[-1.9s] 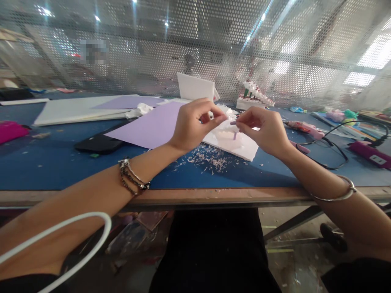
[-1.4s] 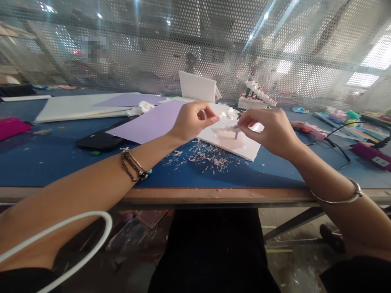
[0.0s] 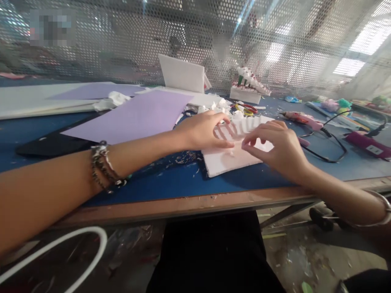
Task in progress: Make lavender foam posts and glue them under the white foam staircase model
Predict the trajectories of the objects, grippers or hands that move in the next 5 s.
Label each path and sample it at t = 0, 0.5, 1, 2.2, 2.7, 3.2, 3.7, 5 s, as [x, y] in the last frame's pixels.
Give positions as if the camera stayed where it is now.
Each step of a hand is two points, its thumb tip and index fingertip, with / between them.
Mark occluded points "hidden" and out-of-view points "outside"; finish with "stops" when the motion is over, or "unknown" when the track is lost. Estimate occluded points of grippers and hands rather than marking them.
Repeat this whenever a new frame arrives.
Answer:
white foam staircase model on base: [235, 142] [238, 145] [241, 144] [242, 143] [244, 143] [245, 143] [248, 142] [253, 140]
left hand: [233, 145]/[230, 124] [240, 149]/[229, 128] [239, 150]/[234, 128] [241, 148]/[234, 125] [241, 149]/[235, 124] [241, 148]/[235, 125] [241, 149]/[236, 125] [242, 142]/[237, 116]

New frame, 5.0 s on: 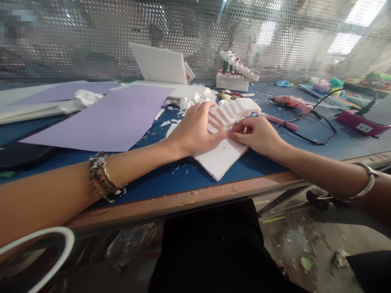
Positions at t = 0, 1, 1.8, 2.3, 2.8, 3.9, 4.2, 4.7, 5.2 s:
white foam staircase model on base: [226, 129] [225, 127] [225, 126] [225, 127] [220, 125] stops
short lavender foam post: [229, 133] [227, 133] [229, 132] [229, 133] [218, 129] [218, 129] [218, 129] [218, 129] [223, 131]
left hand: [224, 132]/[217, 105] [226, 134]/[219, 108] [227, 135]/[220, 106] [222, 140]/[219, 103] [213, 133]/[218, 104] [220, 130]/[220, 104] [216, 131]/[220, 105] [216, 129]/[218, 105] [216, 127]/[217, 106]
right hand: [230, 136]/[231, 136] [230, 137]/[230, 136] [229, 135]/[230, 136] [231, 136]/[231, 136] [233, 132]/[236, 129] [228, 128]/[227, 126] [227, 129]/[228, 125] [227, 127]/[226, 127] [229, 127]/[229, 128]

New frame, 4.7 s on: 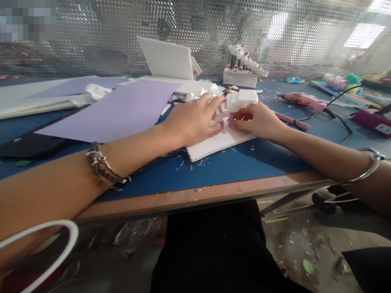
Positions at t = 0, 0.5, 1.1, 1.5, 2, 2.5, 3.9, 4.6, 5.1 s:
white foam staircase model on base: [226, 119] [226, 120] [227, 121] [225, 122] [223, 126] [233, 130] [231, 128] [229, 132] [229, 132]
short lavender foam post: [222, 125] [228, 127] [235, 131] [239, 133] [233, 129] [236, 129] [234, 129] [242, 133] [239, 134]
left hand: [222, 126]/[224, 101] [221, 124]/[223, 102] [221, 127]/[236, 101] [219, 129]/[231, 102] [223, 131]/[228, 104] [229, 136]/[226, 108] [225, 141]/[229, 104] [237, 145]/[242, 104] [244, 143]/[242, 134]
right hand: [233, 124]/[232, 124] [236, 124]/[235, 126] [239, 135]/[241, 133] [240, 134]/[237, 132] [236, 133]/[233, 134] [237, 132]/[238, 133] [235, 132]/[234, 132] [241, 138]/[241, 139] [238, 140]/[240, 142]

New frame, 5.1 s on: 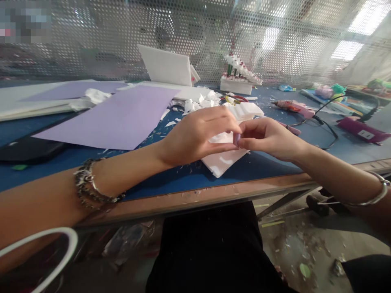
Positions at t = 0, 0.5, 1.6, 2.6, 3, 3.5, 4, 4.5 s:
white foam staircase model on base: [229, 136] [229, 136] [229, 136] [227, 133] [227, 132] [218, 125] [225, 124] [225, 124]
short lavender foam post: [236, 139] [234, 140] [232, 140] [234, 134] [233, 131] [242, 117] [227, 83] [217, 102]
left hand: [241, 147]/[239, 139] [237, 145]/[235, 141] [234, 144]/[233, 140] [222, 146]/[221, 109] [224, 142]/[219, 109] [208, 127]/[207, 105] [220, 105]/[218, 88] [217, 100]/[219, 112]
right hand: [236, 144]/[238, 147] [233, 142]/[233, 146] [233, 142]/[231, 146] [236, 136]/[234, 137] [236, 133]/[235, 135] [242, 121]/[243, 120] [229, 87]/[229, 86] [217, 105]/[216, 106]

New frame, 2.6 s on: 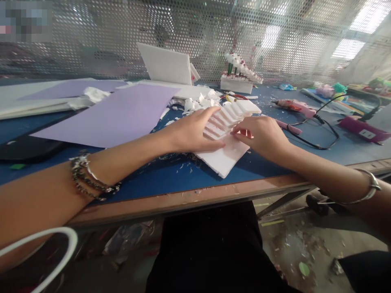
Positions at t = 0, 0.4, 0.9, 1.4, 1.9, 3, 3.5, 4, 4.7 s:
white foam staircase model on base: [227, 132] [228, 131] [218, 124] [225, 122] stops
short lavender foam post: [234, 133] [233, 130] [243, 116] [228, 81] [217, 101] [210, 99] stops
pink hot glue gun: [294, 106] [294, 106] [294, 106] [294, 106] [294, 106] [311, 65] [259, 45] [255, 50] [254, 49]
left hand: [222, 145]/[222, 108] [225, 141]/[220, 108] [208, 126]/[207, 104] [220, 103]/[219, 86] [218, 98]/[219, 111] [210, 104]/[210, 103] [210, 103]/[212, 102] stops
right hand: [237, 135]/[234, 136] [236, 133]/[236, 134] [243, 120]/[243, 119] [230, 85]/[230, 84] [218, 104]/[217, 104] [300, 83]/[314, 85] [262, 84]/[271, 51] [259, 86]/[265, 52] [261, 83]/[267, 51]

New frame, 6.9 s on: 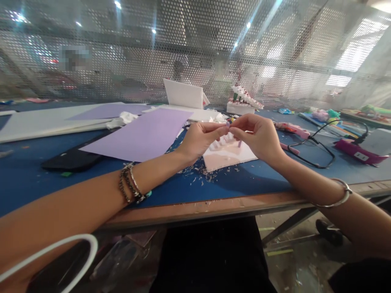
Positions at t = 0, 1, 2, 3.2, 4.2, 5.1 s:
white foam staircase model on base: [228, 148] [231, 144] [236, 143] stops
short lavender foam post: [228, 127] [243, 129] [242, 146] stops
left hand: [230, 128]/[229, 128] [227, 138]/[225, 122] [237, 150]/[224, 128] stops
right hand: [230, 130]/[233, 130] [241, 137]/[242, 136] [243, 149]/[243, 148] [244, 148]/[245, 149] [242, 146]/[242, 147] [242, 146]/[242, 147]

